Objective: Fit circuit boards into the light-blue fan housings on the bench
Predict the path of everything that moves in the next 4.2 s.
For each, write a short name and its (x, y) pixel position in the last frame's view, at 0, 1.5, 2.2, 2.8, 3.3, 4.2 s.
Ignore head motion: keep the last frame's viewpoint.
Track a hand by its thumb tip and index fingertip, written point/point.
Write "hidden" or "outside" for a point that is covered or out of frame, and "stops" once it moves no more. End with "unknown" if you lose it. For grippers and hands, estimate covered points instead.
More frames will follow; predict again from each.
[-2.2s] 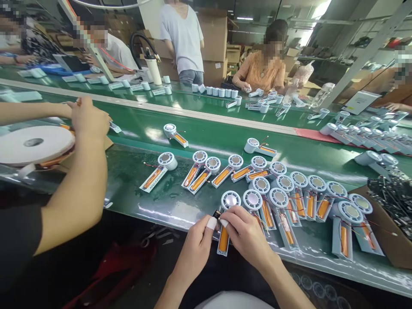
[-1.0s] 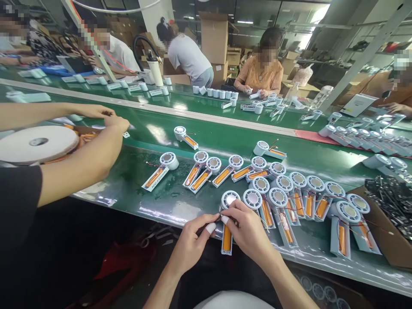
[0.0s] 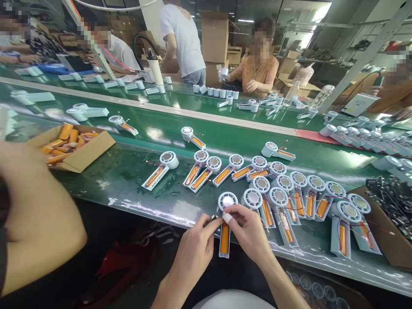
light-blue fan housing: (226, 221) (226, 221) (221, 225) (216, 210) (220, 210) (221, 207)
black circuit board: (213, 220) (216, 222) (234, 241) (240, 213) (233, 230) (228, 222)
left hand: (208, 230)/(225, 219) (213, 226)/(221, 219) (225, 222)/(226, 224) (219, 208)/(219, 202) (219, 211)/(221, 207) (222, 206)/(221, 202)
right hand: (226, 214)/(222, 214) (225, 218)/(217, 220) (223, 222)/(222, 226) (233, 210)/(232, 200) (226, 238)/(231, 250) (229, 228)/(223, 215)

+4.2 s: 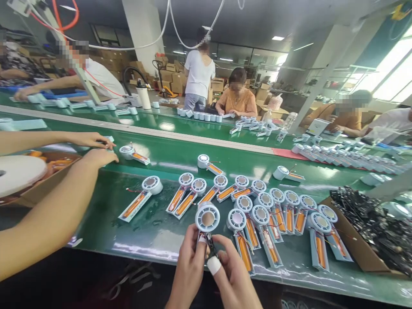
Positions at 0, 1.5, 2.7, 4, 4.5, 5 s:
light-blue fan housing: (207, 233) (206, 229) (204, 230) hidden (199, 226) (199, 226)
black circuit board: (213, 250) (212, 246) (208, 250) hidden (194, 237) (194, 237)
black circuit board: hidden hidden hidden hidden (258, 242) (210, 249)
left hand: (206, 232)/(207, 228) (199, 231)/(202, 225) (198, 235)/(199, 224) unknown
right hand: (213, 256)/(209, 242) (214, 260)/(212, 230) (213, 270)/(202, 233) (368, 231)/(369, 229) (282, 250)/(269, 247) (248, 244)/(240, 235)

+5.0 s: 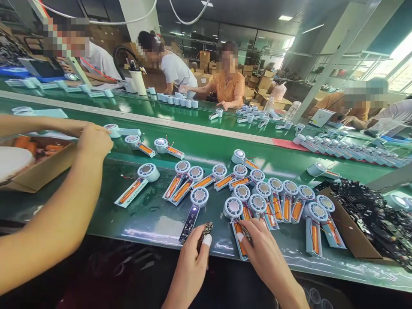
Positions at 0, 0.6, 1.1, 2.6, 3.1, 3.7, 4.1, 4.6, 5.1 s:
light-blue fan housing: (238, 225) (237, 223) (231, 233) stops
black circuit board: (205, 234) (212, 224) (210, 241) (215, 227) (220, 231) (221, 230) (221, 232) (215, 233) (213, 234)
left hand: (210, 234)/(210, 226) (214, 239)/(210, 225) (218, 236)/(214, 254) (221, 226)/(222, 236) (218, 234)/(225, 240) (215, 237)/(225, 239) (215, 236)/(226, 243) (213, 238)/(216, 225) (210, 240)/(216, 226)
right hand: (244, 230)/(237, 221) (240, 225)/(231, 227) (234, 231)/(231, 226) (231, 234)/(224, 233) (232, 228)/(228, 236) (232, 228)/(226, 232) (231, 230)/(224, 232) (255, 250)/(233, 242) (247, 231)/(240, 228)

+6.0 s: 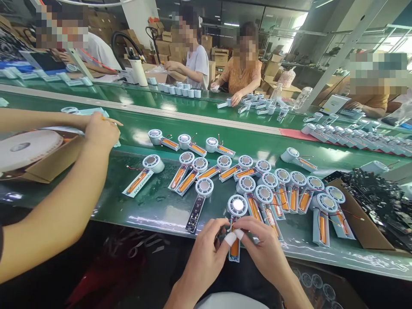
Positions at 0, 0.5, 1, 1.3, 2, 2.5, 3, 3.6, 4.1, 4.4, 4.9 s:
black circuit board: (223, 232) (221, 226) (223, 223) (224, 225) (219, 226) (224, 223) (216, 227) (219, 226) (217, 226) (218, 225) (242, 244)
left hand: (229, 233)/(233, 228) (222, 226)/(228, 225) (222, 226)/(221, 218) (222, 232)/(229, 222) (222, 227)/(228, 222) (216, 234)/(229, 219) (215, 231)/(218, 215) (220, 229)/(226, 219) (223, 225)/(228, 217) (222, 225)/(229, 218) (231, 229)/(230, 224)
right hand: (238, 229)/(232, 231) (237, 216)/(235, 212) (237, 220)/(228, 222) (236, 222)/(229, 228) (236, 220)/(227, 218) (235, 227)/(230, 229) (232, 222)/(224, 223) (231, 218)/(225, 222) (231, 218)/(226, 217) (230, 217)/(223, 219) (239, 220)/(235, 219)

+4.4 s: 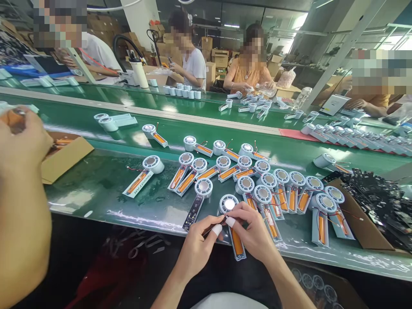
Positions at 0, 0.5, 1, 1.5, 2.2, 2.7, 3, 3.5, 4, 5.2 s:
light-blue fan housing: (232, 223) (229, 225) (228, 228) (220, 219) (229, 223) (223, 222) (224, 217) (225, 218) (229, 212) (233, 210)
black circuit board: (217, 225) (240, 244) (255, 255) (235, 239) (239, 242) (238, 237) (232, 233) (227, 236) (232, 224) (235, 222)
left hand: (221, 224)/(228, 217) (230, 228)/(229, 224) (237, 227)/(239, 222) (222, 218)/(225, 215) (230, 227)/(231, 214) (222, 218)/(227, 217) (222, 221)/(219, 206) (223, 217)/(224, 209) (220, 217)/(226, 221) (195, 222)/(201, 204)
right hand: (228, 217)/(222, 219) (238, 220)/(234, 219) (245, 230)/(243, 226) (237, 239)/(234, 244) (235, 223)/(238, 249) (238, 240)/(234, 219) (234, 237)/(230, 212) (230, 260)/(227, 215) (236, 236)/(235, 216) (243, 233)/(234, 213)

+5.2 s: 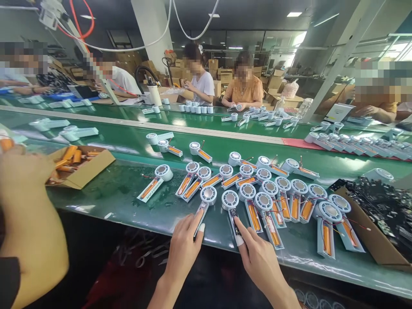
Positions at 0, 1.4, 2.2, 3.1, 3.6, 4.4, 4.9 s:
light-blue fan housing: (203, 210) (204, 210) (208, 209) (238, 146) (245, 149) stops
light-blue fan housing: (233, 215) (232, 220) (232, 213) (246, 145) (254, 149) stops
black circuit board: (236, 227) (230, 227) (227, 229) hidden hidden hidden hidden
light-blue fan housing with orange battery: (200, 152) (200, 152) (200, 152) (200, 152) (210, 152) (194, 172) (241, 207)
light-blue fan housing with orange battery: (169, 149) (169, 149) (169, 149) (169, 149) (169, 149) (194, 164) (215, 207)
left hand: (198, 226)/(204, 209) (200, 222)/(204, 212) (204, 230)/(211, 216) (203, 215)/(206, 210) (202, 216)/(207, 213) (179, 208)/(191, 207) (211, 212)/(203, 203)
right hand: (243, 238)/(235, 219) (231, 235)/(228, 221) (218, 232)/(224, 215) (236, 150)/(239, 147) (217, 162)/(218, 160) (202, 177)/(213, 183) (234, 223)/(234, 207)

